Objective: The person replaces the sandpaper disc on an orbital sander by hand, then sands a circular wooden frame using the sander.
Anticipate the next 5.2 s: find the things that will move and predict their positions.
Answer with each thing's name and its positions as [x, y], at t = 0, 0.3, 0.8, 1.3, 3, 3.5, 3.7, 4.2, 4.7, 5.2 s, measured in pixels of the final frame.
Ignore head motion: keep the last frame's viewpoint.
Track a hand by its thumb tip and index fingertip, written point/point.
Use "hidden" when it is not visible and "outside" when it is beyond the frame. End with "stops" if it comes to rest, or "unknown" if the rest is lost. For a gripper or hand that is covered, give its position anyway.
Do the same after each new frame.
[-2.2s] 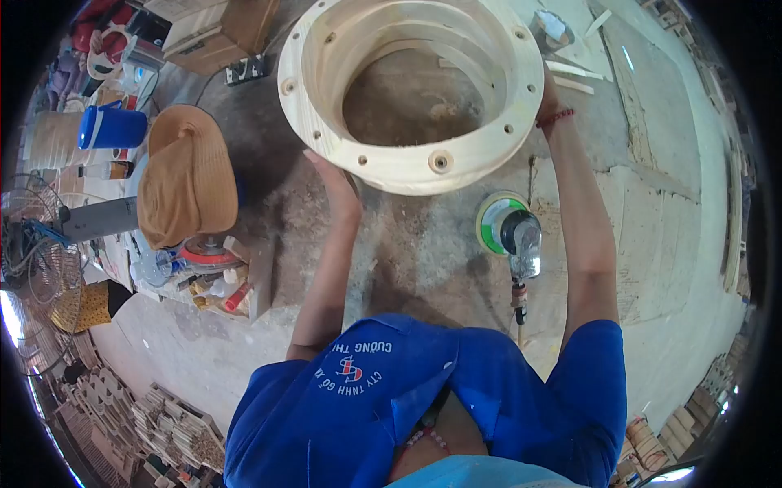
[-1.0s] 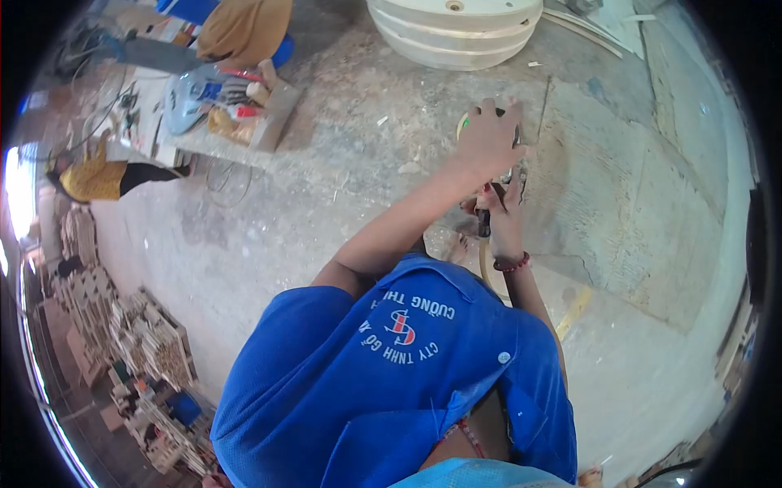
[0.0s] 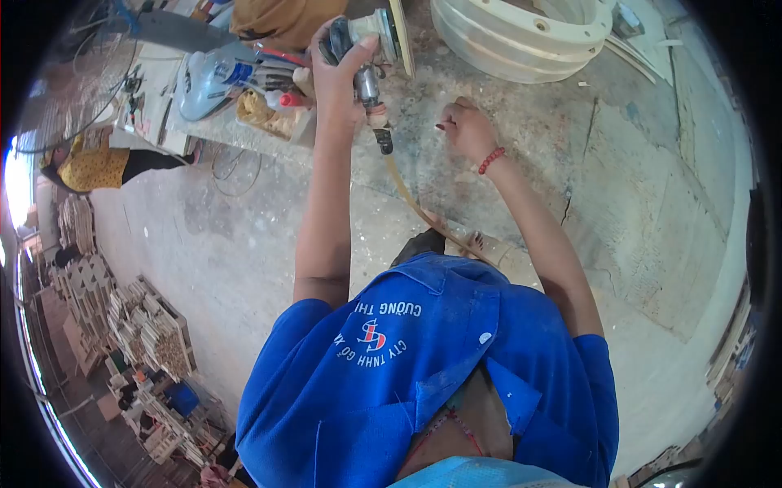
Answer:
pneumatic orbital sander with green pad: [360, 46] [393, 34] [428, 73] [435, 108] hidden [439, 311] [448, 299] [436, 307] [414, 269] [383, 101]
left hand: [373, 39]/[340, 20] [401, 32]/[372, 13] [442, 78]/[413, 40] [452, 107]/[423, 74] unknown
right hand: [445, 123]/[445, 121] [440, 128]/[443, 125] [471, 178]/[472, 172] [576, 249]/[572, 243] unknown

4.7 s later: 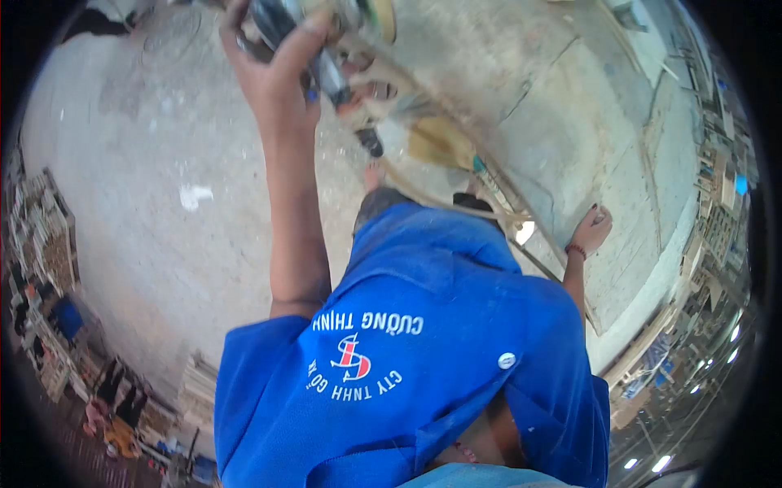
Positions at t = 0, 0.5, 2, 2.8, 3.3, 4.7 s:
pneumatic orbital sander with green pad: [318, 30] outside [643, 115] [692, 212] outside outside
circular wooden frame with holes: outside outside outside outside outside [678, 32]
left hand: [315, 17]/outside outside [653, 109]/[635, 80] [684, 207]/[704, 168] outside [477, 1]/outside
right hand: [594, 205]/[602, 208] [594, 210]/[603, 208] [597, 285]/[600, 278] [582, 277]/[580, 264] [591, 194]/[588, 177] unknown

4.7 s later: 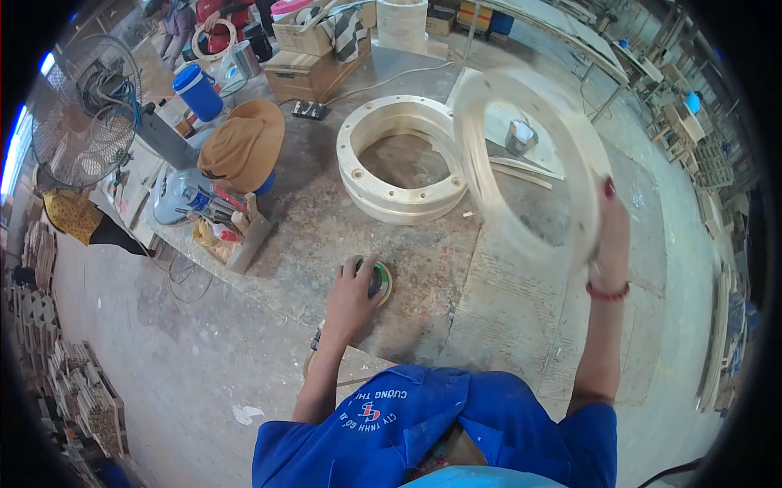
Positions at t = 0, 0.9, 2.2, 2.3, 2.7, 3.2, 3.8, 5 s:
pneumatic orbital sander with green pad: [370, 279] [363, 295] [363, 295] [363, 295] [363, 295] [363, 295] [363, 295] [380, 289]
circular wooden frame with holes: [533, 168] [549, 305] [517, 261] [521, 258] [523, 256] [522, 252] [548, 307] [545, 316]
left hand: [380, 292]/[375, 255] [433, 308]/[434, 281] unknown
right hand: [596, 181]/[576, 178] [607, 328]/[591, 317] [602, 345]/[589, 322] [604, 345]/[591, 321] [598, 347]/[591, 322] [603, 337]/[589, 319] [610, 332]/[594, 316] [608, 328]/[592, 319]

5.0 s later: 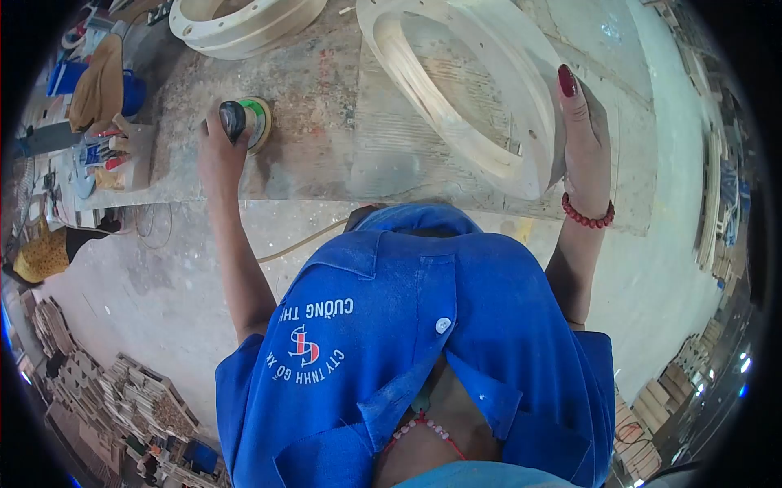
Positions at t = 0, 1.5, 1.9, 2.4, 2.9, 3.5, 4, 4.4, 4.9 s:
pneumatic orbital sander with green pad: [244, 123] [245, 121] [229, 84] [366, 143] [394, 159] stops
circular wooden frame with holes: [464, 85] [537, 94] [540, 105] [547, 124] [531, 109] [525, 78] [548, 67] [539, 78] [545, 78]
left hand: [245, 129]/[218, 99] [250, 129]/[223, 99] [246, 99]/[184, 66] [375, 170]/[368, 112] [397, 177]/[409, 140] [399, 178]/[414, 129] [404, 177]/[406, 135] [398, 174]/[403, 130] [398, 172]/[404, 132]
right hand: [561, 71]/[534, 70] [542, 158]/[555, 100] [534, 140]/[566, 70] [571, 129]/[597, 86] [590, 115]/[603, 87] [561, 88]/[583, 47] [564, 88]/[587, 49] [575, 100]/[594, 64] [574, 101]/[596, 64]

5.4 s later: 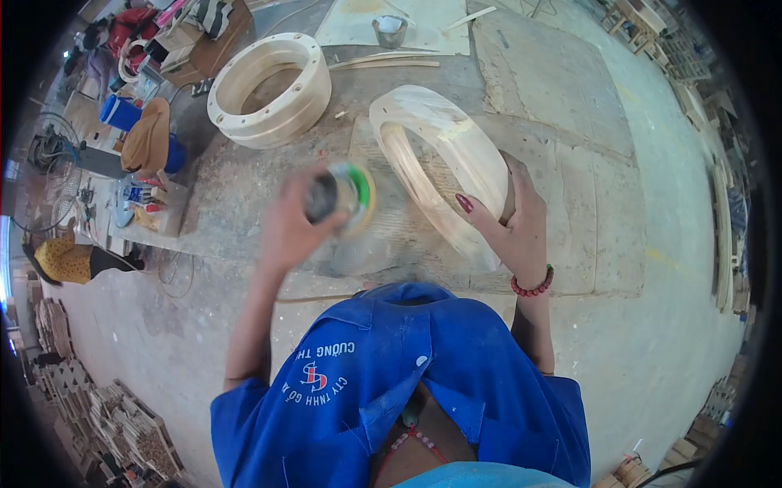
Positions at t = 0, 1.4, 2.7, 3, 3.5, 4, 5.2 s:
pneumatic orbital sander with green pad: [337, 199] [356, 112] [358, 230] [392, 227] [402, 251] stops
circular wooden frame with holes: [440, 173] [458, 189] [486, 203] [477, 212] stops
left hand: [343, 216]/[323, 170] [372, 140]/[333, 45] [356, 236]/[365, 203] [397, 239]/[421, 221] [394, 268]/[425, 267] [398, 274]/[429, 274] [396, 275]/[428, 273]
right hand: [463, 199]/[492, 153] [472, 237]/[500, 194] [477, 256]/[485, 226] [513, 273]/[536, 257] stops

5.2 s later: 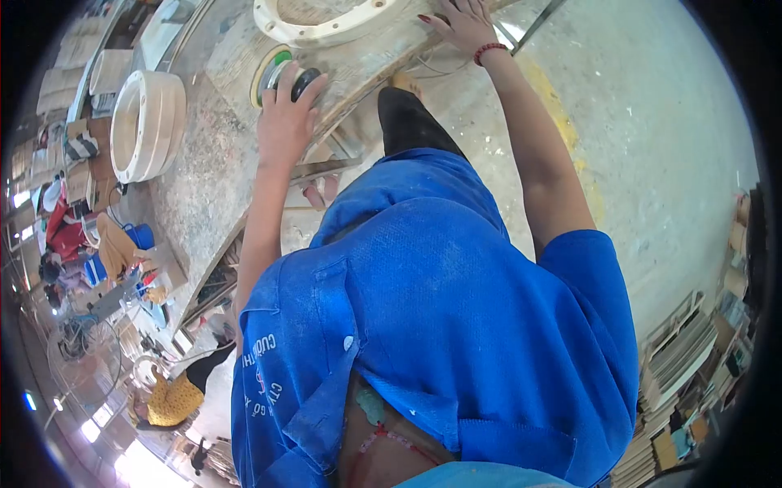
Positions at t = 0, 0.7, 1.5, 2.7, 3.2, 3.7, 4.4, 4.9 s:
pneumatic orbital sander with green pad: [286, 81] [287, 79] [281, 86] [277, 100] [276, 90] [284, 94] [273, 93] [281, 90]
left hand: [309, 112]/[324, 77] [310, 111]/[327, 78] [293, 127]/[294, 88] [247, 91]/[256, 93] [247, 76]/[252, 89] [254, 76]/[259, 94] [249, 71]/[253, 85] [258, 67]/[260, 88]
right hand: [425, 17]/outside [429, 20]/outside [432, 17]/outside [278, 113]/[284, 95] [278, 109]/[283, 79] [279, 117]/[290, 80] [268, 117]/[282, 82] [272, 111]/[289, 78]

